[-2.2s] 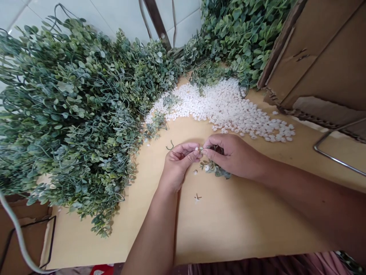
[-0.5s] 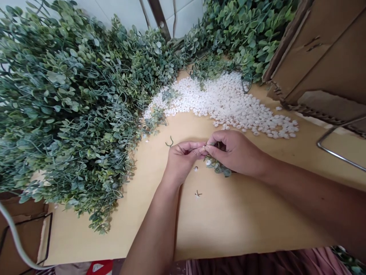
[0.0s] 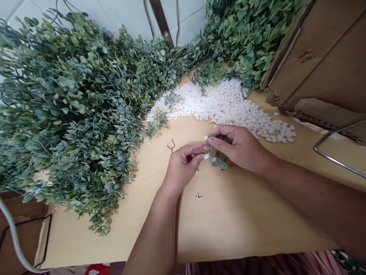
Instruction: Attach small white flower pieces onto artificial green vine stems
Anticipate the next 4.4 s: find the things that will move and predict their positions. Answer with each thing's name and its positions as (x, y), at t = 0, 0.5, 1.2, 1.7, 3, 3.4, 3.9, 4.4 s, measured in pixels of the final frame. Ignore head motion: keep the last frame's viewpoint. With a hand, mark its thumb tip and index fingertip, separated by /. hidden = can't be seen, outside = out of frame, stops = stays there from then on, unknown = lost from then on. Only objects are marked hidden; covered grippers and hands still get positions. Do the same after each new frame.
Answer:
green vine sprig: (216, 157) (213, 164) (209, 170) (214, 174) (216, 171) stops
small white flower piece: (197, 172) (197, 172) hidden hidden (198, 155) (199, 155) stops
left hand: (205, 155)/(207, 147) (207, 153)/(206, 150) (194, 163)/(198, 160) (189, 172)/(201, 170) (204, 158)/(198, 152) (203, 156)/(198, 152) (203, 156)/(198, 152) (205, 156)/(202, 151)
right hand: (206, 140)/(210, 146) (207, 154)/(205, 148) (205, 152)/(218, 160) (208, 149)/(221, 158) (206, 159)/(217, 167) (206, 158)/(218, 167) (207, 158)/(219, 166) (210, 156)/(219, 164)

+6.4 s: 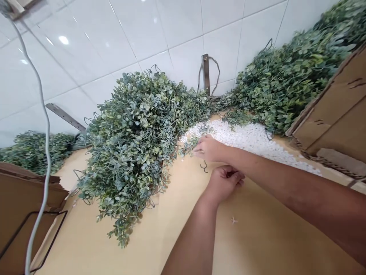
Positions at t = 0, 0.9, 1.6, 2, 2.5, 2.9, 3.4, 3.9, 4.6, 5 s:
green vine sprig: (193, 145) (243, 164) (249, 170) (257, 166) (258, 180) (263, 180) (256, 179) stops
left hand: (248, 174)/(244, 177) (244, 167)/(241, 167) (249, 169)/(243, 167) (238, 157)/(233, 154) (232, 148)/(240, 148) (251, 160)/(244, 154) (250, 168)/(242, 165) (252, 168)/(242, 164) stops
right hand: (196, 152)/(199, 155) (249, 170)/(247, 164) (251, 163)/(255, 172) (257, 159)/(260, 166) (249, 169)/(264, 176) (254, 166)/(262, 177) (251, 169)/(254, 178) (251, 172)/(254, 179) (254, 174)/(259, 181) (253, 174)/(256, 181)

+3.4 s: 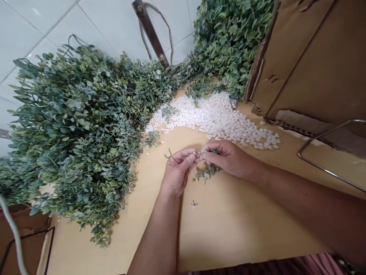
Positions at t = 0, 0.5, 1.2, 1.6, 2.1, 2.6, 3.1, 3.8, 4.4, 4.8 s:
green vine sprig: (207, 166) (205, 164) (205, 163) (205, 164) (205, 165) (206, 166) (205, 162) (212, 153) stops
left hand: (199, 155)/(195, 152) (200, 156)/(195, 151) (201, 157)/(196, 151) (203, 157)/(197, 152) (203, 157)/(199, 153) (203, 156)/(200, 153) (202, 153)/(199, 148) (201, 160)/(204, 158) (201, 158)/(206, 158) (196, 155)/(198, 155)
right hand: (203, 155)/(206, 164) (204, 158)/(207, 165) (207, 159)/(211, 166) (207, 159)/(209, 166) (206, 157)/(207, 165) (206, 158)/(206, 165) (204, 153)/(204, 160) (203, 160)/(206, 153) (209, 161)/(209, 159) (209, 153)/(209, 157)

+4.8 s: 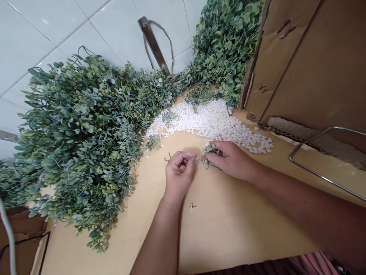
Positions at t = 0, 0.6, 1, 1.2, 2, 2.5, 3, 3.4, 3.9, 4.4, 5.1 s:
green vine sprig: (209, 154) (207, 156) (206, 155) (206, 158) (207, 161) (207, 162) (207, 162) (207, 163) (207, 163) (207, 160) (207, 155)
left hand: (195, 158)/(196, 158) (193, 134)/(196, 131) (189, 136)/(191, 136) (196, 148)/(194, 148) (199, 156)/(198, 154) (200, 161)/(195, 158) (201, 161)/(197, 159) (203, 163)/(198, 160) (204, 162)/(198, 160) (198, 156)/(199, 151) (202, 160)/(198, 154)
right hand: (207, 156)/(207, 160) (204, 155)/(208, 161) (203, 154)/(207, 161) (202, 157)/(208, 163) (202, 160)/(211, 168) (202, 162)/(208, 168) (203, 162)/(209, 169) (202, 164)/(211, 169) (202, 162)/(210, 168) (202, 155)/(210, 162) (205, 160)/(209, 163)

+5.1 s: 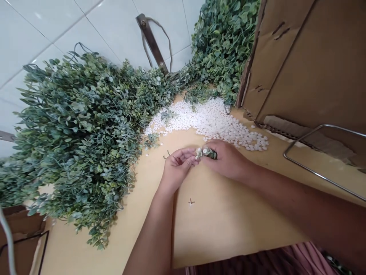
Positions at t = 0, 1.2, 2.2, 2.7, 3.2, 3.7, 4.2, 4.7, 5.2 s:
left hand: (201, 158)/(196, 152) (195, 156)/(192, 155) (196, 157)/(195, 157) (196, 157)/(195, 156) (198, 160)/(194, 158) (200, 160)/(197, 157) (201, 160)/(197, 159) (202, 160)/(198, 161) (199, 154)/(200, 158)

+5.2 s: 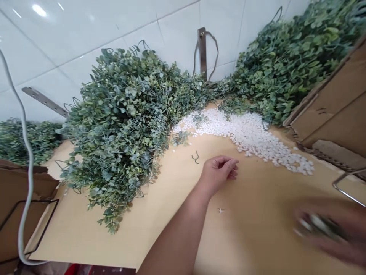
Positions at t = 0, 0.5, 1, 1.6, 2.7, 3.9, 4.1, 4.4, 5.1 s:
green vine sprig: (180, 138) (180, 138) (190, 121) (267, 168) (246, 175) (246, 175) (247, 175) (247, 174) (249, 172)
left hand: (242, 160)/(239, 165) (240, 165)/(240, 171) (238, 165)/(239, 169) (237, 161)/(237, 163) (247, 160)/(239, 154) (250, 161)/(242, 158) stops

